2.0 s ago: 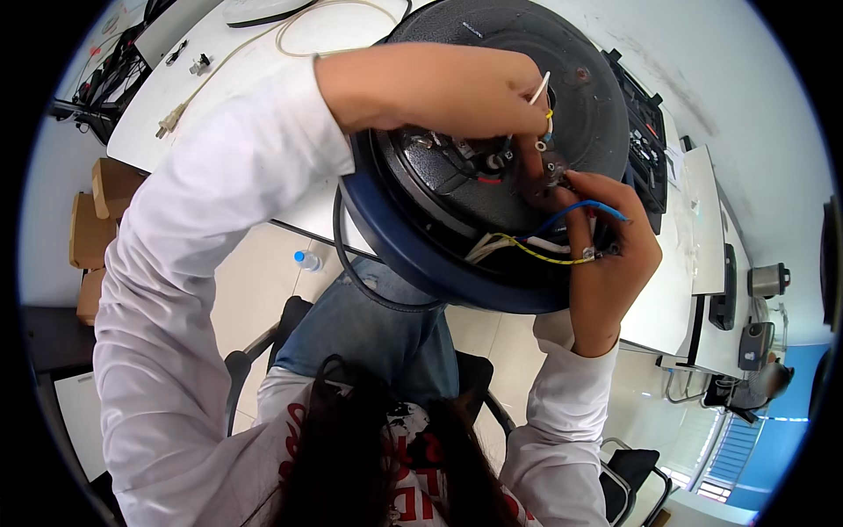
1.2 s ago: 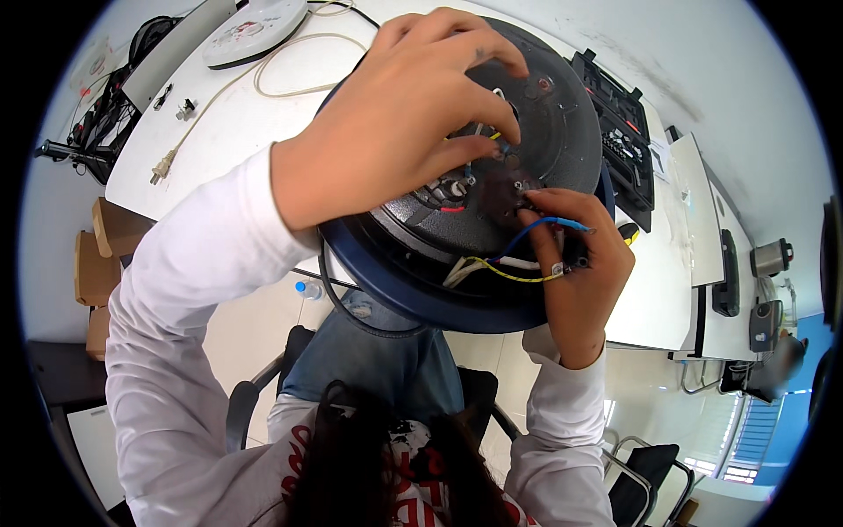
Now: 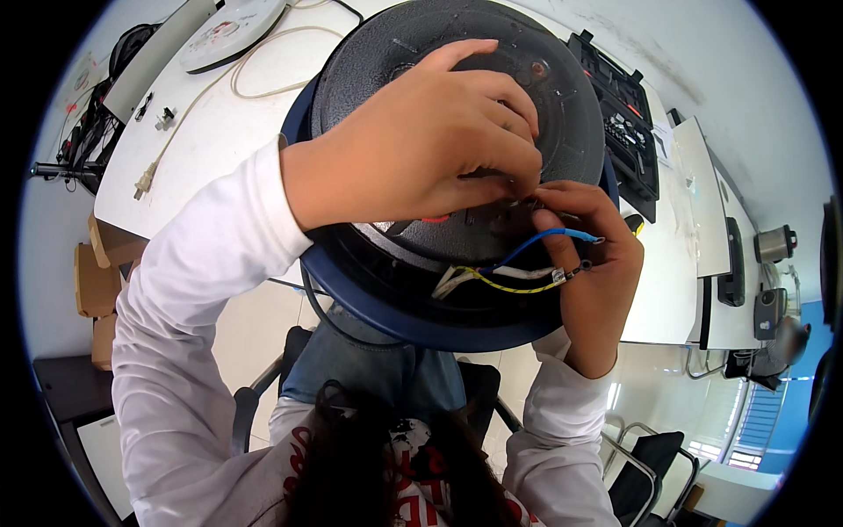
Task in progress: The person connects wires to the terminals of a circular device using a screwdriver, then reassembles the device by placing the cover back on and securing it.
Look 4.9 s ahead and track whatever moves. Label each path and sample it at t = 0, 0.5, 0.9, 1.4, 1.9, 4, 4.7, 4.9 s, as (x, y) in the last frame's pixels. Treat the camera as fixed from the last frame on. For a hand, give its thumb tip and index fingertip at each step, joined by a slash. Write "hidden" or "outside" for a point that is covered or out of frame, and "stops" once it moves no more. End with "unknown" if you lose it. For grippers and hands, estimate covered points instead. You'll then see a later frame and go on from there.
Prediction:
white wire with ring terminal: hidden hidden hidden hidden hidden hidden (478, 86) (496, 92)
left hand: (493, 191)/(505, 189) (502, 189)/(503, 190) (503, 180)/(511, 177) (503, 188)/(511, 187) (503, 186)/(504, 187) (489, 228)/(504, 203) (488, 218)/(495, 200) (490, 227)/(500, 201)
right hand: (533, 219)/(540, 193) (535, 216)/(537, 191) (537, 209)/(542, 182) (535, 211)/(540, 190) (526, 219)/(535, 187) (531, 240)/(547, 210) (519, 243)/(531, 206) (517, 249)/(532, 208)

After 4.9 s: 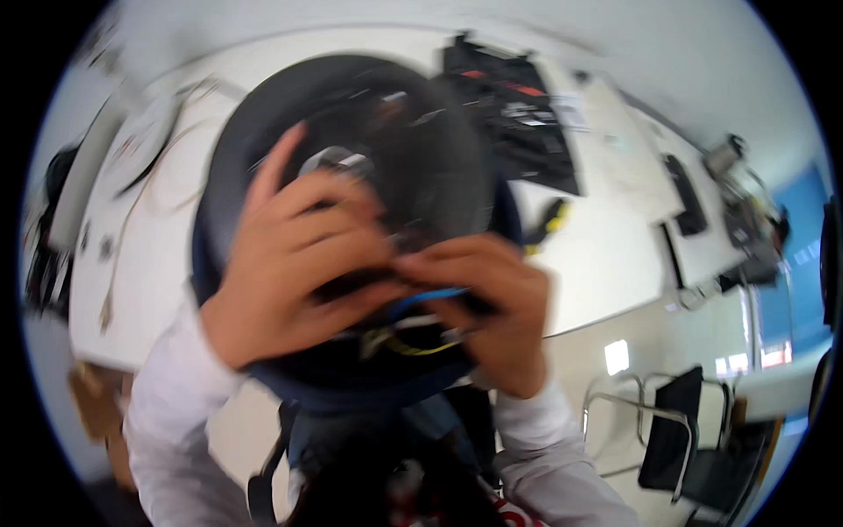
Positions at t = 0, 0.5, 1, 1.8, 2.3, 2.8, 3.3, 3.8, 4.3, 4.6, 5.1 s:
white wire with ring terminal: (336, 158) (338, 190) (331, 192) (330, 196) (327, 196) (329, 196) (330, 196) (334, 192) (334, 164) stops
left hand: (379, 287)/(373, 264) (337, 278)/(341, 268) (333, 279)/(346, 276) (335, 282)/(344, 281) (344, 289)/(347, 279) (343, 289)/(348, 281) (338, 284)/(349, 277) (329, 283)/(342, 272) (368, 281)/(378, 269) stops
right hand: (412, 297)/(403, 260) (388, 304)/(392, 274) (388, 303)/(390, 276) (385, 320)/(383, 278) (384, 312)/(379, 280) (392, 305)/(384, 275) (388, 312)/(378, 273) (389, 305)/(389, 278) (419, 282)/(416, 254) (418, 292)/(415, 263) (423, 293)/(415, 265)

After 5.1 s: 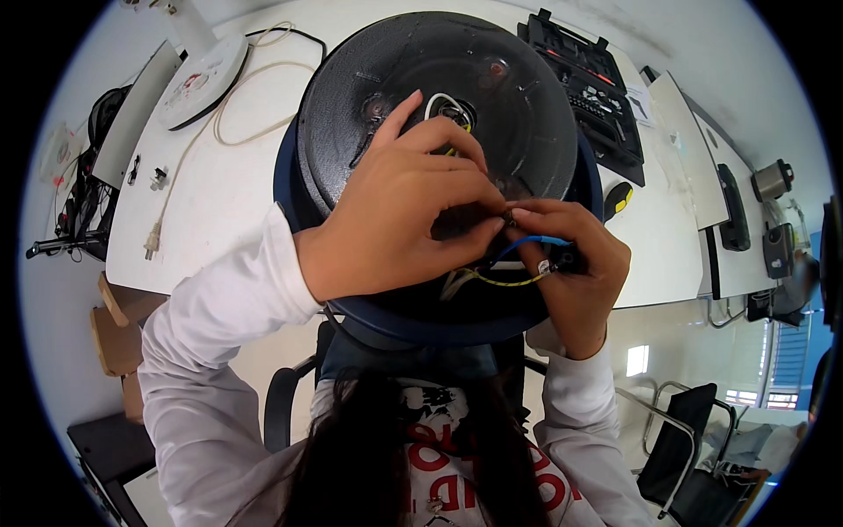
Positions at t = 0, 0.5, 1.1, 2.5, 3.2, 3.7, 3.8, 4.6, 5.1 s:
white wire with ring terminal: (456, 111) (458, 140) hidden hidden hidden hidden hidden hidden hidden
left hand: (470, 225)/(481, 213) (415, 174)/(461, 125) (467, 191)/(483, 180) (480, 191)/(481, 185) (465, 191)/(476, 187) (465, 201)/(475, 195) (469, 198)/(481, 193) (470, 206)/(471, 198) (475, 201)/(471, 202)
right hand: (515, 242)/(518, 213) (526, 231)/(530, 209) (530, 228)/(534, 205) (516, 208)/(521, 187) (518, 225)/(516, 202) (519, 227)/(513, 206) (519, 225)/(512, 206) (520, 227)/(517, 211) (521, 233)/(510, 214)

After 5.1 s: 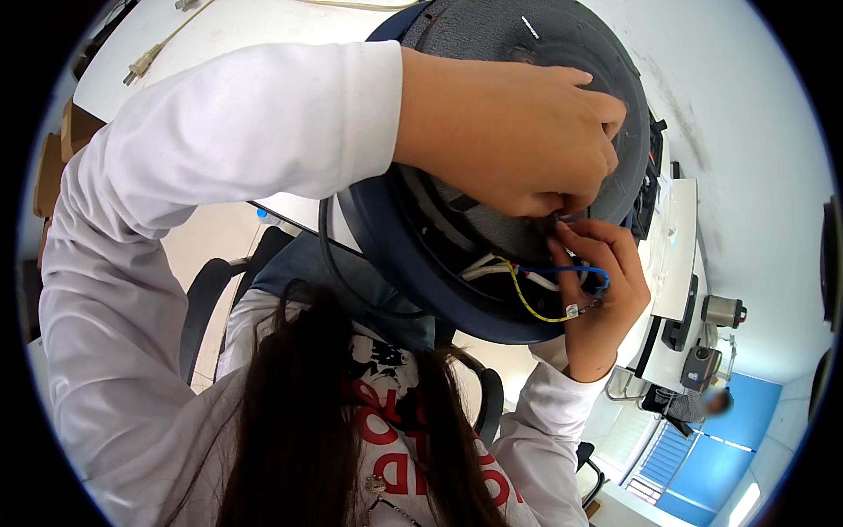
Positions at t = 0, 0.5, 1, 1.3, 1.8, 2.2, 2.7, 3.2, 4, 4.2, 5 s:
white wire with ring terminal: hidden (564, 120) (541, 141) (556, 170) (557, 174) (559, 178) (557, 178) (559, 162) stops
red wire with white sleeve: hidden hidden hidden hidden (578, 252) (576, 232) (583, 225) (581, 213) (576, 197) (575, 195) (586, 212)
left hand: (549, 200)/(540, 198) (474, 210)/(527, 209) (451, 215)/(521, 202) (472, 240)/(543, 227) (479, 242)/(541, 224) (481, 234)/(538, 223) (476, 234)/(530, 227) (463, 239)/(528, 230) (450, 226)/(524, 227) (451, 228)/(523, 227) (453, 232)/(522, 226)
right hand: (555, 247)/(565, 228) (542, 261)/(548, 234) (523, 250)/(536, 228) (550, 260)/(573, 235) (573, 267)/(605, 241) (569, 253)/(587, 223) (574, 241)/(607, 216) (574, 229)/(606, 200) (570, 208)/(600, 179) (571, 208)/(601, 180) (555, 244)/(573, 234)

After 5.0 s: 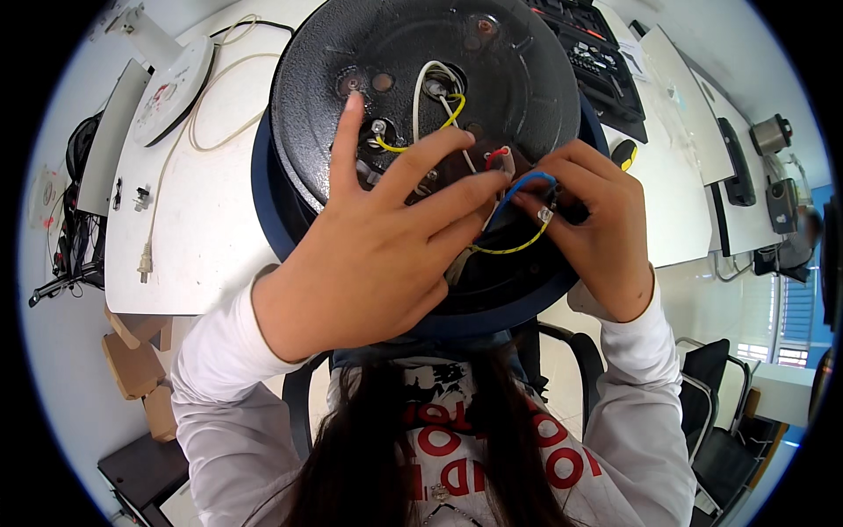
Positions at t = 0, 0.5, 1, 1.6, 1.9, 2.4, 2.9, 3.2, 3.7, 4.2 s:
black and yellow screwdriver: (623, 155) (623, 155) (623, 155) (627, 146) (725, 185) (732, 235) (709, 229) (703, 225) (706, 202) (698, 171)
white wire with ring terminal: (458, 132) (459, 132) (458, 135) (458, 128) (457, 127) (459, 125) (460, 125) (461, 123) (459, 115) (465, 110)
left hand: (411, 259)/(468, 213) (417, 260)/(481, 208) (409, 253)/(477, 206) (416, 249)/(471, 210) (422, 244)/(471, 211) (421, 253)/(471, 226) (420, 258)/(475, 228) (428, 254)/(474, 226) (437, 260)/(480, 225) (450, 257)/(481, 221)
right hand: (522, 202)/(531, 182) (520, 213)/(531, 195) (561, 202)/(568, 177) (613, 141)/(630, 141) (745, 166)/(727, 139) (800, 288)/(802, 214) (790, 317)/(798, 230) (788, 316)/(799, 230) unknown

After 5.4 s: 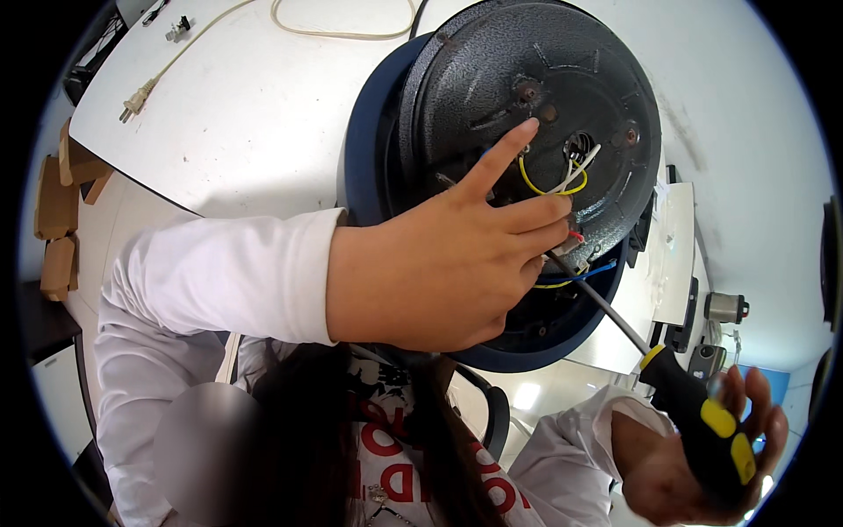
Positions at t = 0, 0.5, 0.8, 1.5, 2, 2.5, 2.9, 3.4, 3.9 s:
round dark metal heating plate: (529, 134) (529, 134) (529, 134) (529, 134) (529, 134) (521, 128) (502, 119) (499, 120) (493, 120)
white wire with ring terminal: (569, 174) (565, 172) (565, 176) (566, 175) (574, 205) stops
left hand: (494, 302)/(525, 266) (490, 301)/(521, 260) (490, 301)/(521, 259) (493, 302)/(525, 260) (449, 126)/(499, 71) (468, 16)/(456, 33) outside/(488, 11) outside/(484, 14) outside/(474, 15)
right hand: outside/(762, 465) (672, 485)/(725, 493) (670, 500)/(753, 452) (682, 492)/(734, 465) (669, 475)/(723, 451) (633, 447)/(689, 459) (680, 436)/(727, 401) (655, 458)/(723, 417) (674, 445)/(718, 431)

